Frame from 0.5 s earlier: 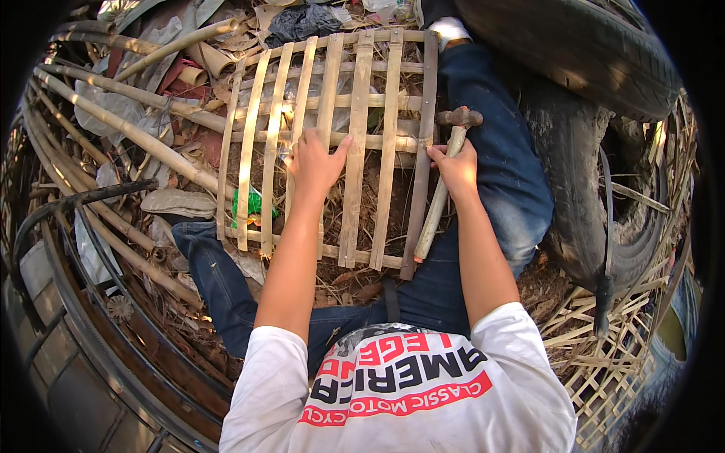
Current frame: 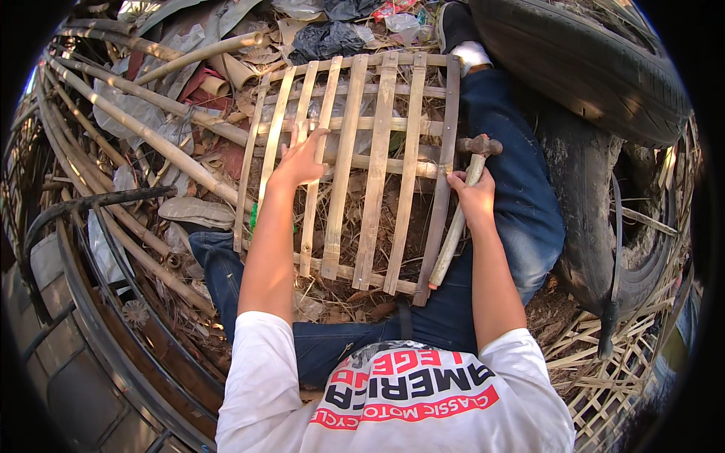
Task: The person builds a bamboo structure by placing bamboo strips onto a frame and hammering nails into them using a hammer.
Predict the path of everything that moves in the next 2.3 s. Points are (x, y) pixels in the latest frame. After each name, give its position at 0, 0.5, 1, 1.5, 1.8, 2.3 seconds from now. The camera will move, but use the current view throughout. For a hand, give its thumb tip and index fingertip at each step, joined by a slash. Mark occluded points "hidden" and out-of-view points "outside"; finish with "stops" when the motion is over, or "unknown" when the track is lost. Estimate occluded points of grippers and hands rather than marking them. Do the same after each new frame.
bamboo slat frame: (351, 173) (347, 175) (351, 170) (338, 175) (314, 171) (323, 173)
hammer with pale wooden handle: (464, 206) (468, 210) (475, 211) (481, 219) (439, 196) (445, 199)
left hand: (318, 169)/(323, 132) (285, 167)/(293, 144) (290, 151)/(292, 147) (272, 145)/(271, 144) (244, 167)/(242, 166) (255, 170)/(254, 167)
right hand: (450, 176)/(462, 167) (457, 176)/(471, 170) (464, 178)/(476, 173) (469, 181)/(482, 173) (419, 170)/(431, 160) (426, 174)/(440, 164)

